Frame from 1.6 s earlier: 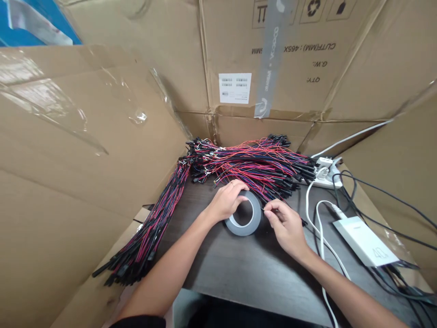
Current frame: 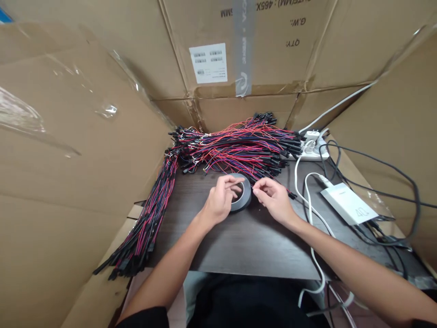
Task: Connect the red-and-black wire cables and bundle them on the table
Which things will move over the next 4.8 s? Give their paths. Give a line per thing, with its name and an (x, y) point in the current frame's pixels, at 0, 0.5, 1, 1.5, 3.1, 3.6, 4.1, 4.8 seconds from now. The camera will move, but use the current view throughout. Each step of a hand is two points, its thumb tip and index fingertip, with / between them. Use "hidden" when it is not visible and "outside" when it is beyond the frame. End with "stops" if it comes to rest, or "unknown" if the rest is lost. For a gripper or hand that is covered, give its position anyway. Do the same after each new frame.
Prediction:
gray tape roll: (236, 192) (230, 192) (228, 187) (227, 189) (228, 189) (227, 188) (230, 190) (224, 187)
left hand: (230, 188)/(236, 183) (245, 203)/(242, 190) (240, 200)/(251, 190) (244, 198)/(250, 192) (244, 199)/(248, 195) (244, 200)/(249, 195) (245, 203)/(250, 196) (239, 195)/(242, 185)
right hand: (253, 189)/(255, 192) (250, 193)/(252, 197) (251, 190)/(252, 194) (250, 193)/(252, 196) (251, 195)/(249, 199) unknown

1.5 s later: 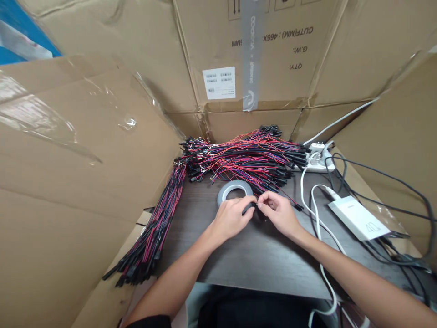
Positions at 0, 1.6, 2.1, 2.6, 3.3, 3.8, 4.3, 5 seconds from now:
left hand: (251, 208)/(257, 202) (251, 209)/(256, 205) (252, 210)/(256, 205) (253, 213)/(257, 206) (247, 205)/(249, 195) (244, 204)/(248, 193) (244, 204)/(247, 193) (245, 203)/(245, 191)

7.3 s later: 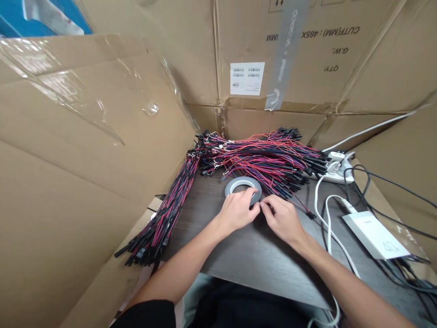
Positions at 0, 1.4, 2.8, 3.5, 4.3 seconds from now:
left hand: (256, 203)/(257, 191) (255, 204)/(251, 204) (255, 204)/(251, 203) (256, 205)/(251, 204) (256, 205)/(259, 194)

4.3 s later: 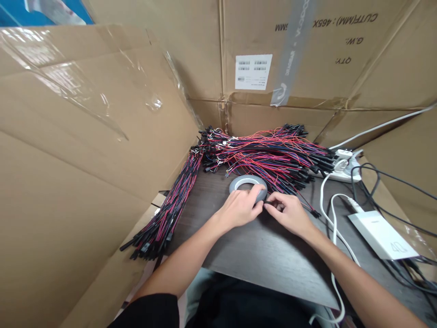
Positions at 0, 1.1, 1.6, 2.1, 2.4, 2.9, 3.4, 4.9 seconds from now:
gray tape roll: (248, 191) (248, 192) (248, 192) (246, 191) (245, 191) (245, 192) (246, 194) (218, 185)
left hand: (259, 202)/(262, 192) (261, 204)/(265, 204) (261, 204)/(264, 195) (260, 200)/(256, 195) (259, 201)/(253, 202) (259, 200)/(253, 203) (259, 200)/(254, 207) (238, 191)/(235, 189)
right hand: (266, 203)/(266, 208) (268, 205)/(266, 211) (268, 204)/(266, 211) (267, 202)/(267, 211) (266, 202)/(266, 213) (266, 204)/(267, 215) (270, 205)/(265, 212) (263, 213)/(256, 205)

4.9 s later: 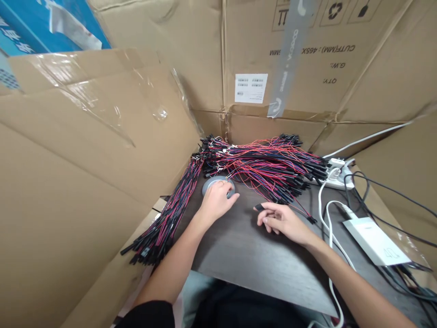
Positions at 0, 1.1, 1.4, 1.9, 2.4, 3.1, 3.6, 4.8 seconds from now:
small piece of black tape: (259, 208) (258, 213) (257, 214) (258, 215) (259, 211) (261, 206) (252, 204) (189, 271)
left hand: (238, 196)/(235, 195) (254, 213)/(254, 217) (254, 214)/(253, 219) (254, 215)/(254, 218) (255, 213)/(257, 211) (264, 205)/(256, 206) (257, 207)/(249, 203) (190, 269)/(187, 276)
right hand: (262, 219)/(255, 211) (257, 217)/(258, 227) (257, 214)/(255, 225) (260, 217)/(256, 217) (261, 213)/(262, 216) (264, 210)/(260, 209) (262, 213)/(259, 215) (257, 225)/(256, 228)

